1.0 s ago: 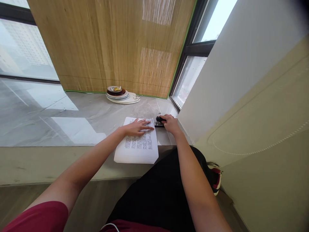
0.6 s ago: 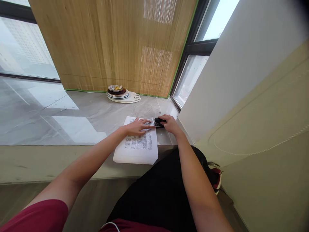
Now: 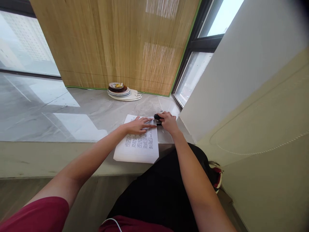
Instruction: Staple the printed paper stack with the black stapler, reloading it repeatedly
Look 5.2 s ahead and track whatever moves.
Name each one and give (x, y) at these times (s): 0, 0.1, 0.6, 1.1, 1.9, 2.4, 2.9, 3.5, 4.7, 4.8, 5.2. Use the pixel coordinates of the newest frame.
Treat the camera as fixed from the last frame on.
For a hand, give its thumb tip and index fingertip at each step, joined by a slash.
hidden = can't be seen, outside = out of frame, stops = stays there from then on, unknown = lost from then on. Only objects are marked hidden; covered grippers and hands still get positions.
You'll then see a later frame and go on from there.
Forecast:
black stapler: (159, 119) (159, 119) (157, 119) (156, 120) (158, 118) (157, 119) (155, 119) (161, 118) (161, 122) (160, 123) (125, 121)
printed paper stack: (138, 140) (138, 140) (138, 140) (138, 140) (138, 140) (138, 140) (138, 140) (138, 140) (138, 140) (154, 132) (116, 136)
left hand: (145, 131)/(156, 128) (145, 131)/(156, 128) (145, 131)/(155, 128) (145, 131)/(155, 128) (145, 130)/(154, 127) (145, 130)/(155, 127) (145, 131)/(154, 128) (145, 130)/(154, 126) (126, 111)/(131, 110) (120, 112)/(124, 110) (91, 113)/(94, 110)
right hand: (162, 119)/(155, 115) (162, 119)/(155, 114) (161, 119)/(153, 114) (160, 121)/(152, 116) (160, 120)/(154, 113) (160, 121)/(154, 114) (157, 122)/(152, 116) (167, 121)/(161, 113) (164, 110)/(164, 111) (160, 113)/(159, 109) (123, 111)/(122, 107)

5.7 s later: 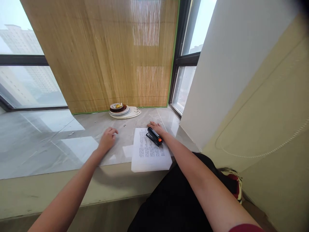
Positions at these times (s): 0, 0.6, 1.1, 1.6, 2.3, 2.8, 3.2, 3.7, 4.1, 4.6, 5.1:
black stapler: (154, 137) (153, 134) (152, 134) (153, 133) (151, 134) (141, 136) (150, 131) (147, 135) (148, 134) (147, 135) (150, 136)
left hand: (115, 136)/(119, 135) (145, 140)/(144, 135) (144, 139)/(142, 133) (144, 139)/(141, 133) (145, 139)/(141, 131) (134, 127)/(138, 130) (133, 128)/(134, 127) (139, 129)/(139, 128) (143, 137)/(144, 132) (137, 136)/(137, 132) (120, 144)/(118, 139)
right hand: (151, 129)/(147, 126) (154, 138)/(152, 133) (158, 129)/(158, 132) (160, 130)/(159, 132) (153, 136)/(152, 131) (146, 138)/(142, 140) (151, 134)/(151, 129) (148, 132)/(148, 129) (144, 140)/(137, 139) (148, 136)/(144, 135) (156, 127)/(154, 126)

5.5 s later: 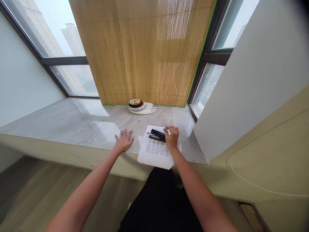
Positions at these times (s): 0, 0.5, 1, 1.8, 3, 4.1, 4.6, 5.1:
left hand: (133, 137)/(131, 131) (132, 136)/(131, 131) (133, 136)/(131, 131) (137, 127)/(140, 127) (143, 129)/(145, 128) (150, 133)/(151, 133) (149, 134)/(150, 135) (149, 132)/(149, 133)
right hand: (165, 129)/(164, 129) (180, 126)/(178, 124) (180, 132)/(178, 132) (177, 136)/(175, 137) (157, 134)/(156, 129) stops

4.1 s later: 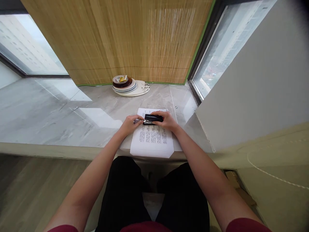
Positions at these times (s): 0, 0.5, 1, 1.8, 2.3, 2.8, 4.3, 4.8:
black stapler: (153, 119) (153, 119) (153, 119) (153, 119) (149, 122) (174, 110) (176, 113) (175, 113)
left hand: (142, 121)/(144, 120) (142, 122)/(144, 123) (141, 120)/(141, 121) (141, 121)/(142, 121) (139, 123)/(139, 118) (143, 123)/(145, 121) (165, 127)/(173, 120) (165, 128)/(172, 120)
right hand: (153, 123)/(150, 115) (153, 122)/(150, 115) (152, 122)/(149, 115) (153, 122)/(150, 115) (149, 125)/(146, 120) (173, 111)/(173, 104) (178, 111)/(171, 107) (177, 112)/(169, 108)

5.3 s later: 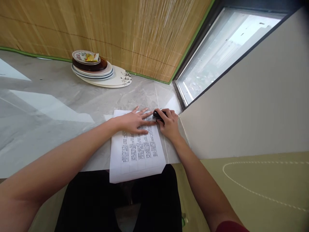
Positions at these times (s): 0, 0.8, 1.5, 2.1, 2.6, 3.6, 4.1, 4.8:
black stapler: (160, 115) (136, 129) (152, 126) (90, 122) (128, 126) (129, 127) (130, 131) (131, 128)
printed paper stack: (137, 146) (137, 146) (146, 139) (81, 143) (120, 142) (126, 148) stops
left hand: (148, 134)/(156, 125) (114, 107)/(120, 105) (29, 118)/(35, 109) (30, 120)/(35, 110) (30, 120)/(34, 110) (113, 141)/(116, 126) (113, 141)/(113, 127) (113, 139)/(109, 123)
right hand: (161, 119)/(154, 110) (141, 132)/(134, 118) (146, 111)/(146, 105) (75, 107)/(74, 100) (120, 113)/(114, 109) (132, 132)/(131, 122) (135, 131)/(142, 132) (132, 132)/(131, 126)

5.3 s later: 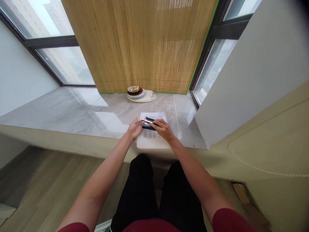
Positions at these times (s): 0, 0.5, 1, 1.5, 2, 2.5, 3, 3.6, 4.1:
black stapler: (151, 124) (155, 124) (155, 124) (155, 124) (155, 124) (155, 124) (155, 124) (155, 124) (157, 121)
left hand: (139, 117)/(144, 119) (138, 119)/(138, 118) (153, 129)/(152, 130) (132, 122)/(131, 119) (130, 124)/(128, 120) (131, 112)/(131, 108) (133, 115)/(138, 115) (140, 114)/(141, 115) (145, 115)/(145, 114)
right hand: (155, 125)/(149, 126) (155, 126)/(156, 122) (152, 134)/(146, 133) (170, 118)/(169, 117) (173, 111)/(172, 110) (171, 117)/(171, 119) (171, 117)/(170, 119) (155, 125)/(155, 119) (158, 123)/(157, 116)

